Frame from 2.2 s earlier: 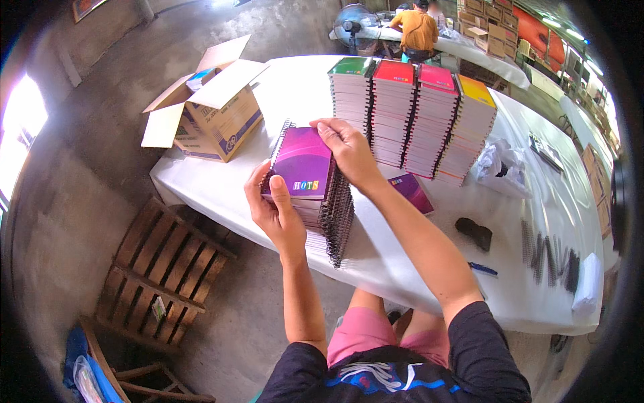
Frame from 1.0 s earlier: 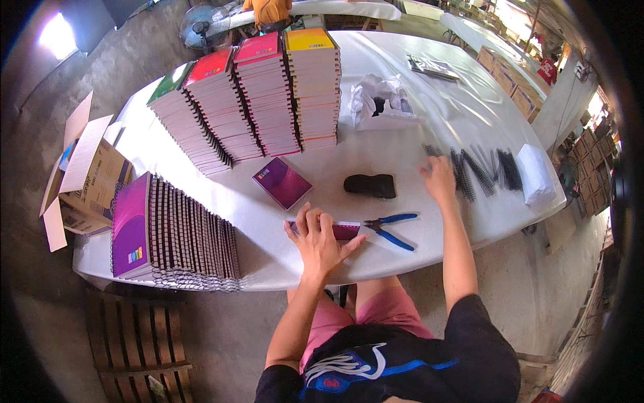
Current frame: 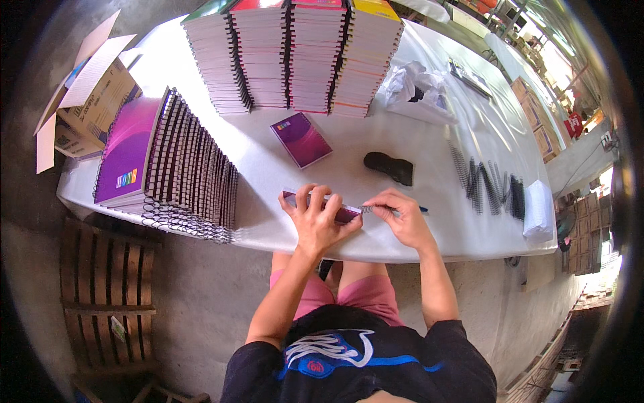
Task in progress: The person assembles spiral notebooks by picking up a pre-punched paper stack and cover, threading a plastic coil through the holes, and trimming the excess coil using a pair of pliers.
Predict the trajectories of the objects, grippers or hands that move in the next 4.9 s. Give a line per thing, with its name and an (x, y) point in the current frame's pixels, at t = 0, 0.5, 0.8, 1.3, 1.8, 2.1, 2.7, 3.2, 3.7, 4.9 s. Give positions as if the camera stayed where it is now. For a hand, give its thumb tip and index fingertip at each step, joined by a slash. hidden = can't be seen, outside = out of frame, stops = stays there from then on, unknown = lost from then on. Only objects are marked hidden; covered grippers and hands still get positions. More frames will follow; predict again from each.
purple notebook: (322, 207) (321, 209) (324, 204) (326, 207) (325, 206) (325, 206) (330, 207) (335, 208) (337, 211) (316, 177)
black sole-shaped rubber pad: (389, 167) (389, 167) (386, 166) (387, 168) (401, 187) (366, 199) (359, 206) (337, 181) (340, 175) (407, 176)
blue-handled pliers: (421, 211) (421, 211) (421, 211) (421, 211) (421, 211) (421, 211) (421, 211) (421, 211) (421, 211) (344, 232)
black plastic spiral coil: (378, 210) (368, 216) (386, 222) (392, 231) (378, 225) (378, 229) (364, 220) (346, 207) (341, 205) (330, 172)
left hand: (357, 213)/(337, 206) (353, 220)/(329, 202) (357, 216)/(332, 200) (356, 216)/(332, 203) (356, 221)/(329, 206) (356, 225)/(329, 208) (350, 218)/(322, 197) (348, 216)/(303, 182) (342, 214)/(303, 184) (315, 207)/(312, 192)
right hand: (374, 209)/(369, 203) (365, 215)/(361, 209) (388, 178)/(386, 165) (380, 216)/(367, 206) (383, 195)/(374, 185) (374, 209)/(357, 201) (361, 203)/(348, 198) (343, 192)/(331, 185) (350, 178)/(342, 167) (341, 247)/(333, 220)

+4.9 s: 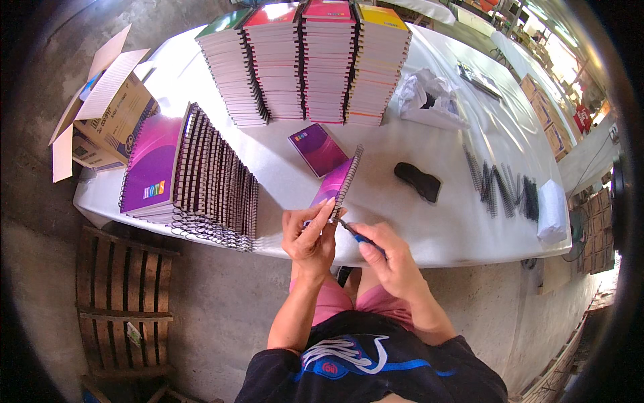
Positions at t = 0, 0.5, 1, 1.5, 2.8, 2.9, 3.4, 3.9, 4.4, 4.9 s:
purple notebook: (334, 186) (342, 188) (283, 111) (143, 104) (152, 156) stops
purple notebook: (318, 149) (318, 149) (318, 149) (318, 149) (347, 152) (345, 174) (341, 204) (336, 213) (340, 212) (342, 211)
blue-handled pliers: (362, 239) (414, 220) hidden hidden (429, 223) stops
black plastic spiral coil: (348, 181) (345, 170) (273, 98) hidden (179, 152) stops
black plastic spiral coil: hidden hidden hidden hidden (477, 166) (477, 166) (477, 166) (454, 169) (390, 208) (382, 213)
left hand: (334, 215)/(331, 201) (309, 206)/(285, 189) (128, 309)/(88, 280) (129, 235)/(121, 194) (353, 267)/(327, 245) (369, 230)/(358, 199) (379, 209)/(358, 201) (372, 217)/(354, 210) stops
right hand: (359, 253)/(352, 227) (410, 230)/(418, 210) (303, 57)/(303, 17) (125, 182)/(99, 190) (352, 166)/(366, 149) (356, 191)/(369, 172) (465, 168)/(473, 163) (451, 180)/(446, 156) (384, 215)/(381, 204) (386, 222)/(378, 210)

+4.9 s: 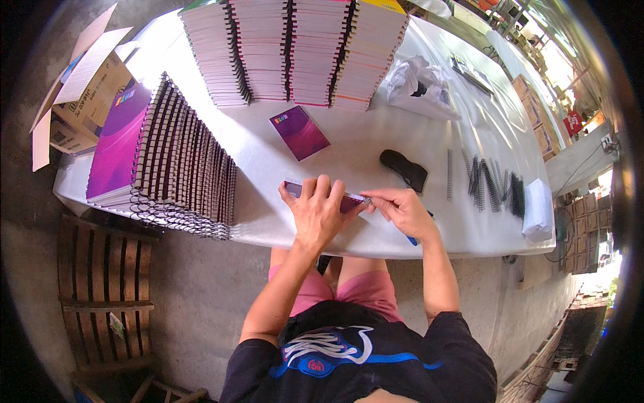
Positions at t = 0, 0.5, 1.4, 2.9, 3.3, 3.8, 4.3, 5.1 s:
purple notebook: (324, 197) (327, 202) (328, 205) (333, 193) (333, 206) (331, 206) (335, 205) (343, 185)
black sole-shaped rubber pad: (404, 169) (404, 169) (365, 187) (357, 193) (402, 208) (362, 192) (347, 189) (379, 161)
blue-handled pliers: (415, 232) (415, 232) (415, 232) (415, 232) (415, 232) (415, 232) (415, 232) (398, 213)
black plastic spiral coil: (370, 203) (383, 214) (384, 222) (386, 186) (375, 222) (364, 221) (358, 212) (345, 182)
left hand: (358, 208)/(339, 192) (358, 212)/(335, 200) (354, 217)/(323, 198) (340, 197)/(326, 190) (347, 219)/(324, 197) (347, 222)/(323, 190) (346, 216)/(306, 172) (330, 193)/(320, 192)
right hand: (370, 211)/(363, 198) (390, 182)/(386, 174) (368, 195)/(355, 183) (350, 211)/(362, 187) (383, 210)/(376, 199) (361, 201)/(352, 193) (344, 192)/(337, 179) (396, 230)/(406, 206)

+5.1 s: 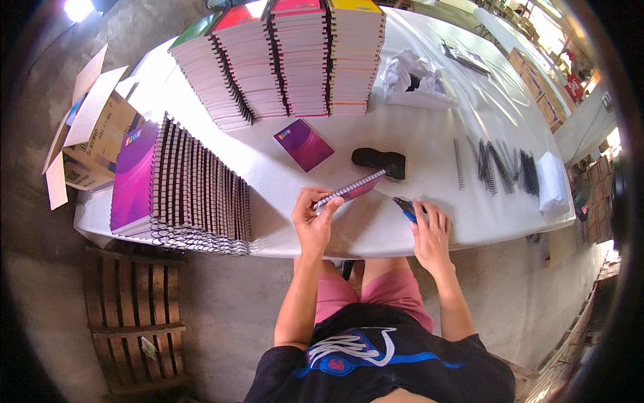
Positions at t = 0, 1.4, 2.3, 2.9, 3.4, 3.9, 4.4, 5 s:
purple notebook: (350, 190) (339, 196) (131, 175) stops
purple notebook: (304, 145) (304, 145) (304, 145) (304, 145) (300, 147) (348, 192) (324, 212) (327, 211)
blue-handled pliers: (408, 210) (426, 217) stops
black plastic spiral coil: (349, 187) (333, 174) (114, 184) (112, 181) (112, 181) hidden hidden hidden
black plastic spiral coil: (459, 164) (459, 164) (459, 164) (459, 164) (459, 164) (446, 158) (421, 176) (385, 201)
left hand: (339, 199)/(329, 199) (279, 214)/(276, 188) (124, 225)/(114, 203) (188, 385)/(141, 366) (312, 253)/(279, 234) (382, 203)/(357, 181) (360, 212)/(337, 209) (360, 211)/(339, 204)
right hand: (410, 226)/(417, 201) (405, 218)/(413, 183) (151, 122)/(158, 101) (310, 150)/(333, 126) (311, 167)/(317, 141) (433, 163)/(440, 141) (422, 181)/(409, 158) (377, 209)/(373, 196)

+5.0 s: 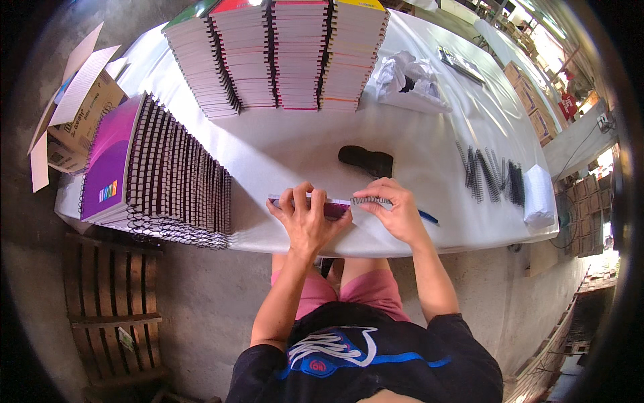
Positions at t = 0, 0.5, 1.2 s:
black plastic spiral coil: (371, 200) (360, 205) (368, 213)
right hand: (362, 208)/(359, 195) (358, 202)/(352, 195) (380, 165)/(369, 150)

